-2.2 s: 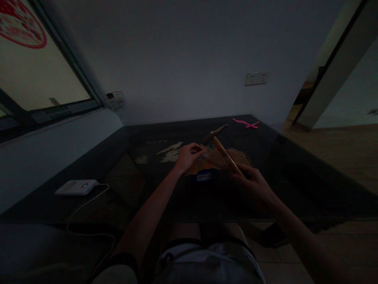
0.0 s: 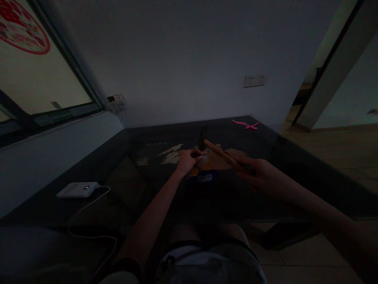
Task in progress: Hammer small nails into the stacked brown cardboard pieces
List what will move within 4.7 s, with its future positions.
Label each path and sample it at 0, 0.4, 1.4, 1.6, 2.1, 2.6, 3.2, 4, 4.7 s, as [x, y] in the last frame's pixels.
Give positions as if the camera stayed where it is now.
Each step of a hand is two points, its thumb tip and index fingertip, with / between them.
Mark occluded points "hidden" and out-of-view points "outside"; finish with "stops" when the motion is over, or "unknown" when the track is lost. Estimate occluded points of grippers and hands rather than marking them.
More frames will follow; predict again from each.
wooden-handled hammer: [222, 154] [221, 155] [223, 159] [226, 154] [241, 156] [242, 156] [242, 156] [236, 155] [223, 154]
small metal nail: hidden hidden hidden hidden [171, 193] [176, 195] [180, 167] [206, 154] [203, 158]
left hand: [202, 158]/[202, 155] [202, 158]/[203, 156] [202, 159]/[203, 156] [203, 158]/[203, 155] [170, 169]/[171, 168] [176, 197]/[179, 198] [181, 170]/[180, 164] [205, 154]/[203, 152] [205, 157]/[204, 155]
right hand: [238, 174]/[227, 167] [237, 175]/[227, 168] [238, 177]/[229, 171] [242, 177]/[231, 165] [256, 181]/[247, 168] [259, 183]/[251, 172] [255, 182]/[248, 170] [246, 179]/[240, 168] [237, 171]/[224, 158]

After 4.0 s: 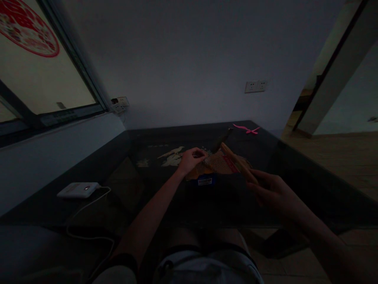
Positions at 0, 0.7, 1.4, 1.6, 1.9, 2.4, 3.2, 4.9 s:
wooden-handled hammer: [236, 159] [223, 158] [225, 153] [224, 158] [224, 160] [225, 160] [225, 162] [248, 179]
left hand: [205, 157]/[204, 156] [205, 160]/[204, 158] [206, 161]/[205, 159] [205, 161]/[205, 159] [206, 161]/[205, 160] [205, 162]/[205, 159] [205, 162]/[206, 159] [167, 194]/[169, 194]
right hand: [245, 183]/[240, 172] [236, 175]/[224, 161] [238, 177]/[227, 165] [238, 178]/[227, 166] [238, 179]/[226, 167] [239, 180]/[228, 166] [239, 180]/[226, 168] [273, 218]/[262, 200]

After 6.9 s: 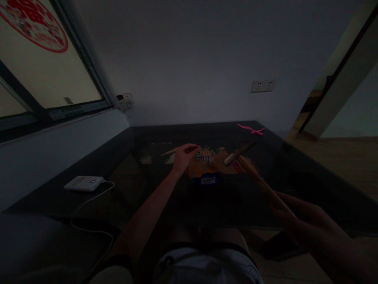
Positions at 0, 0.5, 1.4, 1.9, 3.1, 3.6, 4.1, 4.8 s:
wooden-handled hammer: [255, 176] [256, 178] [240, 150] [232, 158] [232, 159] [247, 158] [255, 169] [265, 182]
small metal nail: [198, 148] [211, 156] [210, 158] stops
left hand: [200, 149]/[199, 148] [213, 155]/[211, 154] [210, 158]/[209, 157] [210, 159]/[208, 159] [210, 159]/[209, 158] [210, 159]/[209, 155] [169, 182]/[171, 180] [170, 179]/[170, 178]
right hand: [272, 210]/[264, 192] [270, 206]/[262, 191] [253, 178]/[241, 160] [246, 180]/[235, 168] [246, 181]/[234, 169] [262, 187]/[253, 172] unknown

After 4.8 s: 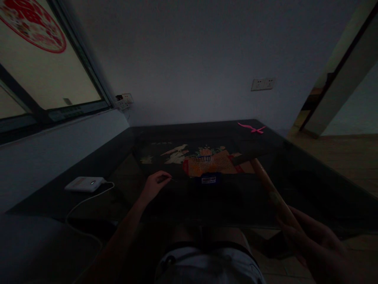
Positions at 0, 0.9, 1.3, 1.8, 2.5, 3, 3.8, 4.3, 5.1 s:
wooden-handled hammer: [266, 181] [267, 184] [265, 184] [246, 155] [234, 157] [234, 160] [235, 162] [237, 158] [237, 174]
small metal nail: [171, 179] [214, 151] [214, 156] [211, 157] stops
left hand: [171, 179]/[170, 178] [213, 152]/[213, 151] [214, 156]/[213, 156] [213, 158]/[212, 156] [213, 159]/[211, 158] [213, 159]/[211, 158] [212, 159]/[211, 157] [214, 159]/[213, 157] [196, 159]/[197, 159]
right hand: [281, 224]/[274, 205] [280, 221]/[272, 205] [279, 217]/[271, 202] [257, 181]/[249, 168] [249, 176]/[237, 165] [249, 180]/[237, 168] [249, 181]/[239, 170] [250, 181]/[239, 166] [254, 201]/[243, 185]

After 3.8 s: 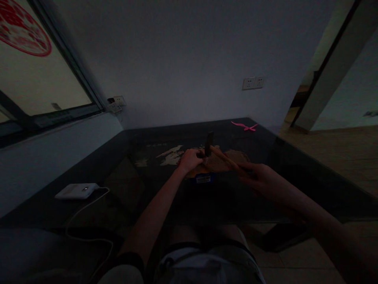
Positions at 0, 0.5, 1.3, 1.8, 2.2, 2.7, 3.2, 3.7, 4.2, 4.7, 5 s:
wooden-handled hammer: [227, 160] [228, 155] [229, 172] [230, 173] [216, 157] [207, 156] [207, 161] [212, 158] stops
left hand: [206, 158]/[205, 157] [208, 158]/[207, 156] [191, 159]/[191, 159] [191, 159]/[192, 158] [191, 160]/[191, 159] [191, 160]/[191, 160] [191, 161]/[191, 160] [193, 160]/[192, 159] stops
right hand: [240, 178]/[231, 168] [241, 178]/[231, 164] [245, 196]/[235, 182] [245, 199]/[236, 187] [229, 181]/[221, 167] [220, 175]/[211, 168] [221, 176]/[212, 170] [224, 175]/[215, 167] [225, 175]/[217, 167] [225, 176]/[216, 168] [223, 178]/[214, 169]

